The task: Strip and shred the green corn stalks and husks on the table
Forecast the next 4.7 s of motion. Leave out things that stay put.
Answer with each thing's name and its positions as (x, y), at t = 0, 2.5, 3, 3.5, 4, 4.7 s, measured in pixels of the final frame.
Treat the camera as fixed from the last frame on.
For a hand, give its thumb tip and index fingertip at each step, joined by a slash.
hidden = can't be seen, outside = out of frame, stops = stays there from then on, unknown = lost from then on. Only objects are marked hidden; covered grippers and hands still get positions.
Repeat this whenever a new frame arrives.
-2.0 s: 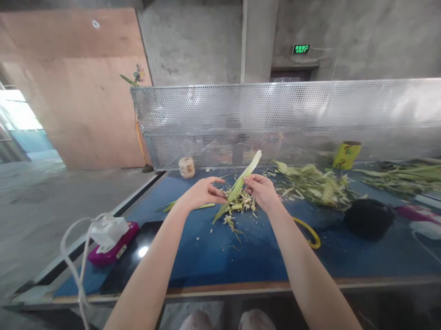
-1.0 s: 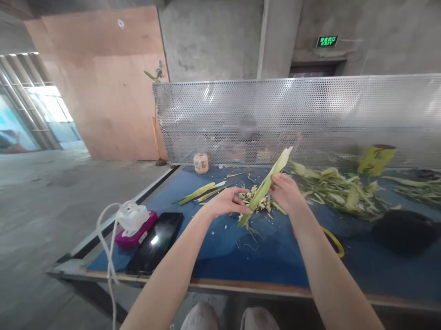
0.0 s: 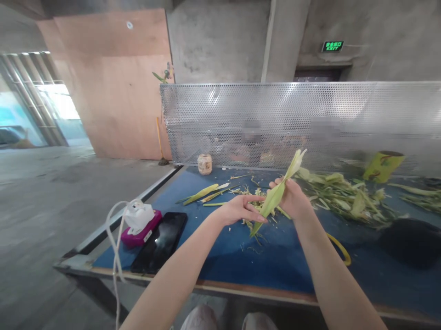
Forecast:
pale green corn husk: (276, 194) hidden hidden (250, 191) (246, 180) (258, 179)
right hand: (285, 181)/(282, 183) (197, 188)/(199, 187) (198, 177)/(198, 176) (218, 178)/(222, 177) (258, 192)/(263, 193) (257, 193)/(258, 197)

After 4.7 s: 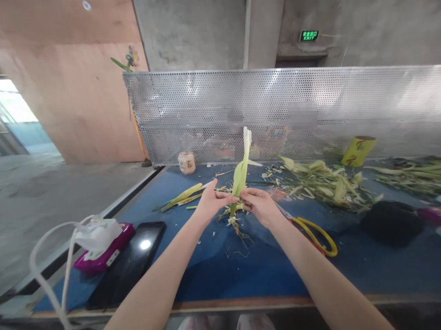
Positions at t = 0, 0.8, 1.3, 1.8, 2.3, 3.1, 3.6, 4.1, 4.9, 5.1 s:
pale green corn husk: (240, 176) (243, 174) (249, 174) (247, 173) (246, 173) (263, 170) (264, 173) (252, 171) (245, 176) (245, 176)
left hand: (238, 198)/(215, 179) (238, 200)/(205, 177) (233, 190)/(215, 179) (238, 194)/(224, 176) (237, 195)/(223, 174) (251, 204)/(229, 174) (246, 198)/(211, 178) (233, 190)/(207, 168) (234, 190)/(220, 180) (235, 190)/(221, 179)
right hand: (239, 193)/(241, 197) (236, 195)/(237, 200) (242, 192)/(244, 197) (241, 193)/(242, 197) (241, 193)/(243, 198) (245, 187)/(247, 192) (252, 182)/(251, 187) (240, 193)/(243, 199) (235, 198)/(238, 203) (236, 197)/(239, 203)

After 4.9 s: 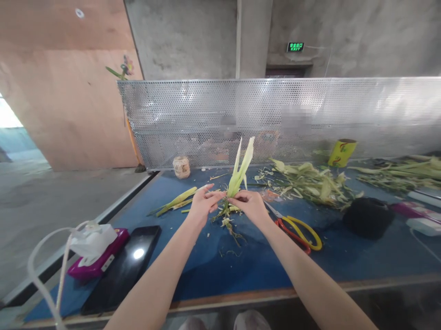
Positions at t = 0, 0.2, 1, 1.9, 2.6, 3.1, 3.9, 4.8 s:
left hand: (226, 192)/(214, 183) (227, 192)/(214, 182) (230, 197)/(219, 176) (227, 197)/(221, 185) (227, 195)/(217, 182) (233, 201)/(214, 177) (230, 199)/(217, 179) (233, 203)/(221, 180)
right hand: (228, 200)/(231, 205) (229, 199)/(232, 204) (234, 193)/(239, 201) (231, 199)/(236, 205) (230, 199)/(232, 205) (234, 193)/(239, 202) (233, 196)/(237, 204) (232, 197)/(234, 202)

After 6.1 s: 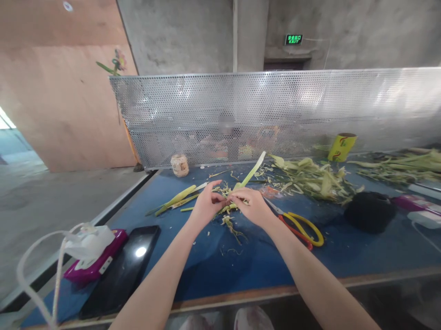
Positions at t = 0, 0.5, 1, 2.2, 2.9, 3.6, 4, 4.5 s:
pale green corn husk: (242, 184) (243, 195) (232, 206) (232, 199) (239, 195) (245, 191) (239, 195) (239, 198)
left hand: (231, 201)/(222, 182) (230, 205)/(220, 184) (224, 211)/(223, 190) (229, 206)/(218, 190) (231, 204)/(217, 181) (232, 198)/(211, 168) (227, 198)/(214, 175) (228, 201)/(216, 177)
right hand: (233, 197)/(227, 204) (232, 201)/(227, 199) (229, 212)/(223, 199) (229, 203)/(226, 196) (231, 199)/(225, 190) (236, 196)/(231, 183) (237, 197)/(226, 188) (238, 201)/(225, 189)

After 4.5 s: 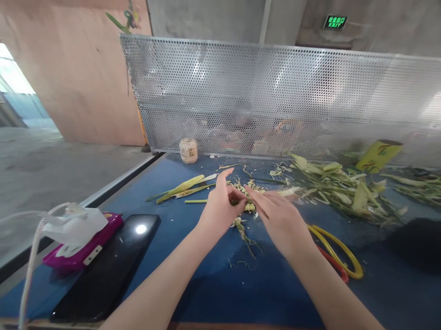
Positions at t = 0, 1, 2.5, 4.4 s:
pale green corn husk: (262, 201) (267, 209) (266, 212) (260, 219)
left hand: (247, 202)/(234, 170) (252, 201)/(230, 173) (246, 200)/(220, 168) (244, 205)/(241, 202)
right hand: (260, 204)/(245, 187) (261, 197)/(252, 181) (251, 204)/(240, 189) (250, 208)/(244, 189)

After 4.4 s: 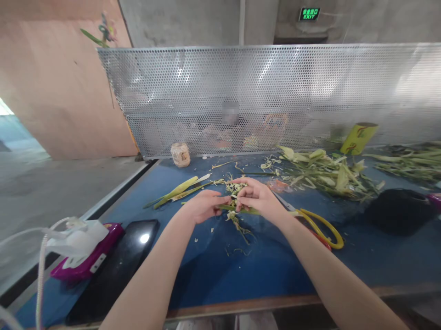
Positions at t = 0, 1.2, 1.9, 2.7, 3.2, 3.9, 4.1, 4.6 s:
pale green corn husk: (249, 210) (257, 212) (254, 222) (240, 217) (239, 216) (241, 214) (242, 212) (237, 215)
left hand: (233, 199)/(232, 197) (247, 211)/(255, 197) (247, 206)/(252, 195) (239, 196)/(243, 191) (233, 191)/(237, 186) (233, 195)/(238, 188) (235, 194)/(239, 191) (233, 195)/(239, 187)
right hand: (239, 201)/(232, 184) (266, 203)/(268, 202) (263, 195)/(260, 196) (237, 208)/(230, 206) (240, 197)/(234, 205) (238, 210)/(232, 200) (236, 213)/(227, 201) (241, 205)/(225, 202)

